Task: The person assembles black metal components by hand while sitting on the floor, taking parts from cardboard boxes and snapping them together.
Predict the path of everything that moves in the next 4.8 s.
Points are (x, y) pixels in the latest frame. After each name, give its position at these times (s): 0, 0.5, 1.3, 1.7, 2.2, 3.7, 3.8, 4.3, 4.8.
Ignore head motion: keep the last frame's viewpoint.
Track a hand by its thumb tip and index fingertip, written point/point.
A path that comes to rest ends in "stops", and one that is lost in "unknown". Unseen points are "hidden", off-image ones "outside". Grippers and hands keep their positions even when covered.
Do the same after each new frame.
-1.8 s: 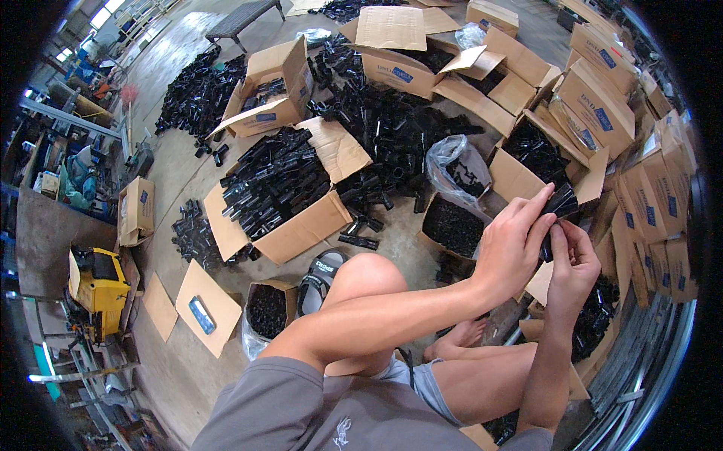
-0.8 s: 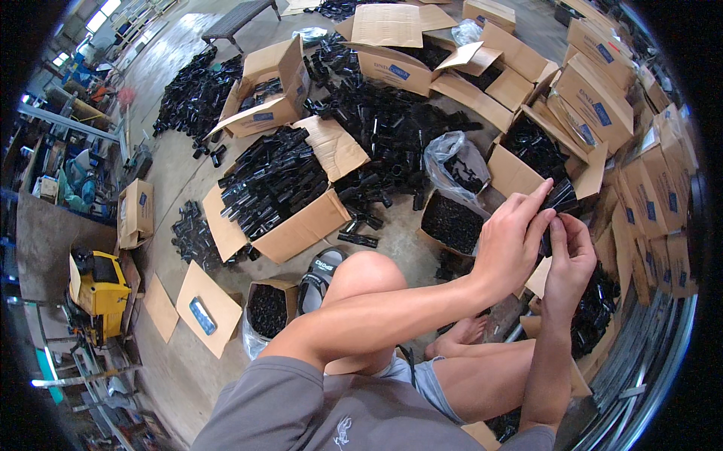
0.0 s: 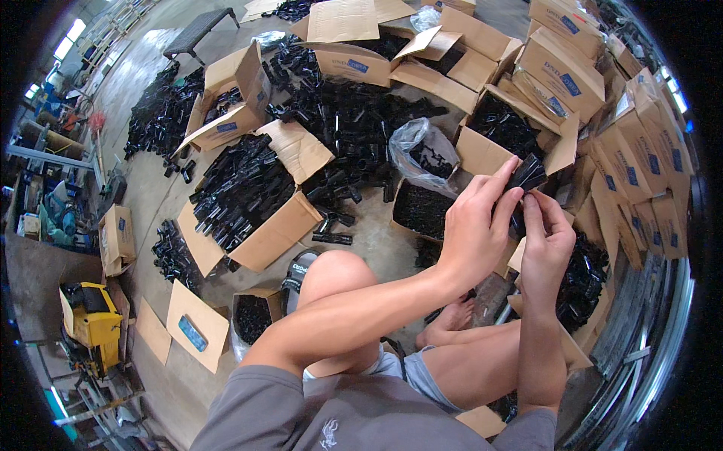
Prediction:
black metal multi-way pipe joint: (524, 188) (523, 185) (518, 186) (517, 186) (515, 173) (536, 188) (536, 188) (527, 176) (427, 150)
left hand: (514, 194)/(510, 160) (512, 191)/(508, 158) (511, 188)/(508, 158) (509, 189)/(507, 160) (507, 185)/(507, 156) (525, 228)/(529, 199) (524, 226)/(529, 204) (516, 218)/(515, 215) (403, 176)/(405, 149)
right hand: (530, 198)/(526, 190) (527, 200)/(527, 194) (523, 200)/(521, 195) (522, 199)/(522, 193) (522, 197)/(524, 193) (564, 204)/(564, 198) (564, 205)/(563, 200) (558, 204)/(559, 191) (448, 222)/(447, 219)

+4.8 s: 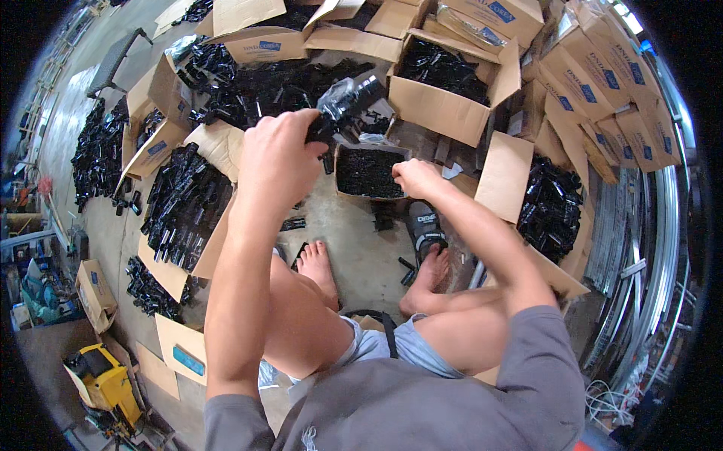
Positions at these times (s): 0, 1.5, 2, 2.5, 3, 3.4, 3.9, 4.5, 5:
black metal multi-way pipe joint: (342, 109) (400, 183) (399, 184) (404, 180) (430, 124) (440, 113) (440, 113) (442, 122) (408, 86)
left hand: (321, 145)/(318, 116) (383, 190)/(395, 136) (382, 192)/(397, 141) (386, 189)/(400, 141) (404, 162)/(398, 123) (412, 140)/(411, 121) (415, 141)/(412, 122) (411, 141)/(423, 143) (393, 110)/(417, 116)
right hand: (399, 179)/(398, 176) (408, 172)/(411, 166) (408, 175)/(410, 168) (413, 170)/(418, 162) (466, 133)/(453, 122) (468, 141)/(451, 140) (456, 142)/(454, 134) (457, 141)/(466, 134) (420, 125)/(422, 125)

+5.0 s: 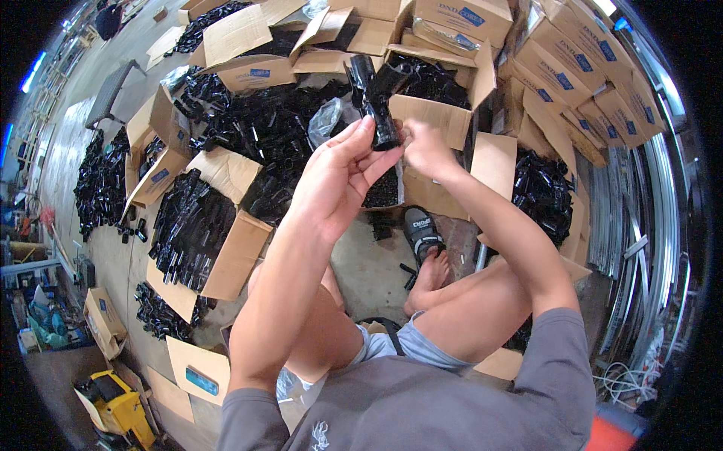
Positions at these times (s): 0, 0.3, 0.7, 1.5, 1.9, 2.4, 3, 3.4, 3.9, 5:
black metal multi-way pipe joint: (376, 99) (346, 84) (359, 78) (359, 79) (392, 85) (398, 89) stops
left hand: (366, 122)/(388, 123) (347, 112)/(367, 105) (362, 107)/(380, 101) (369, 111)/(381, 101) (405, 123)/(402, 107) (408, 126)/(407, 109) (413, 130)/(403, 109) stops
right hand: (399, 134)/(401, 134) (380, 182)/(382, 177) (376, 185)/(377, 181) (416, 96)/(407, 90) (417, 108)/(414, 100) (420, 113)/(419, 104) (424, 121)/(423, 109) (425, 121)/(423, 112) (423, 124)/(424, 113) (418, 119)/(420, 113)

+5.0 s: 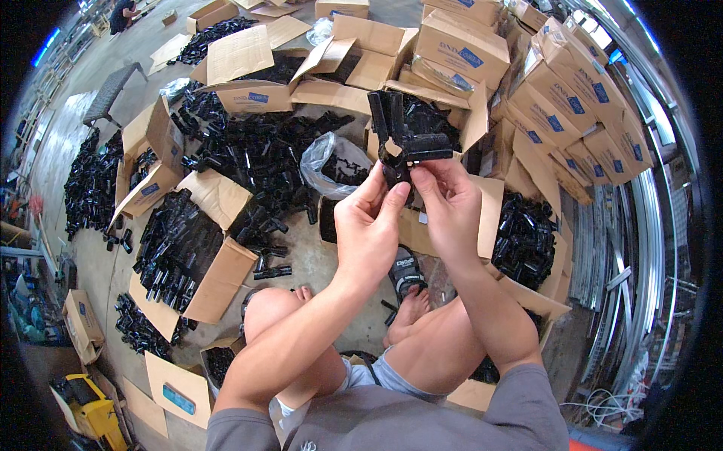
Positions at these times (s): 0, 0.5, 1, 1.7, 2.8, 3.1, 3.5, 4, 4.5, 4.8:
black metal multi-way pipe joint: (401, 143) (405, 145) (404, 146) (386, 242) hidden hidden hidden hidden hidden hidden
black L-shaped metal joint half: hidden hidden hidden hidden (285, 310) (284, 308) (282, 307) (287, 294) (293, 276) (328, 283)
black L-shaped metal joint half: hidden hidden hidden hidden hidden hidden hidden (348, 273) (368, 276) (427, 242)
left hand: (406, 186)/(396, 160) (409, 189)/(398, 162) (407, 186)/(401, 161) (341, 175)/(311, 146) (283, 331)/(278, 326) (291, 322)/(287, 320) (289, 340)/(282, 339) (272, 327)/(267, 323) (293, 281)/(290, 273) (333, 293)/(323, 285)
right hand: (414, 172)/(416, 165) (413, 166)/(416, 163) (422, 158)/(421, 154) (396, 230)/(397, 228) (421, 216)/(417, 216) (388, 259)/(390, 254) (373, 275)/(381, 256) (357, 281)/(359, 268) (371, 282)/(375, 279) (424, 252)/(421, 252)

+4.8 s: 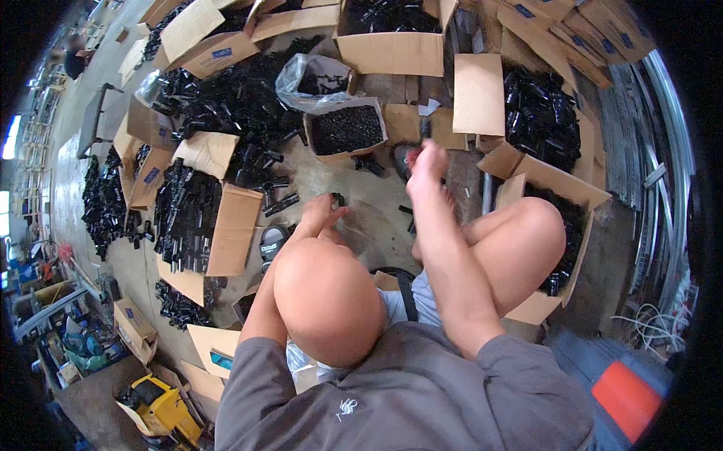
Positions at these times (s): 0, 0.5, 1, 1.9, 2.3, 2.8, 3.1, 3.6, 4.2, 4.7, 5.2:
black L-shaped metal joint half: (337, 201) (324, 190) (221, 107) (169, 93) (170, 96) (165, 99) (157, 95) (164, 88) (174, 84) (213, 59) (228, 61)
black L-shaped metal joint half: (426, 129) (407, 93) (253, 70) (195, 54) (193, 61) (183, 60) (173, 51) (185, 42) (202, 37) (258, 4) (279, 10)
left hand: (343, 210)/(332, 205) (321, 191)/(325, 196) (203, 110)/(231, 98) (183, 98)/(192, 82) (182, 102)/(198, 84) (188, 93)/(196, 83) (180, 82)/(184, 72) (191, 78)/(190, 73) (202, 78)/(205, 70) (257, 57)/(253, 41) (279, 61)/(267, 44)
right hand: (426, 141)/(424, 142) (418, 103)/(416, 92) (224, 90)/(229, 64) (196, 62)/(191, 45) (192, 68)/(189, 57) (286, 70)/(286, 66) (333, 148)/(336, 141) (345, 116)/(349, 117) (257, 46)/(248, 49) (269, 11)/(277, 5) (285, 33)/(287, 25)

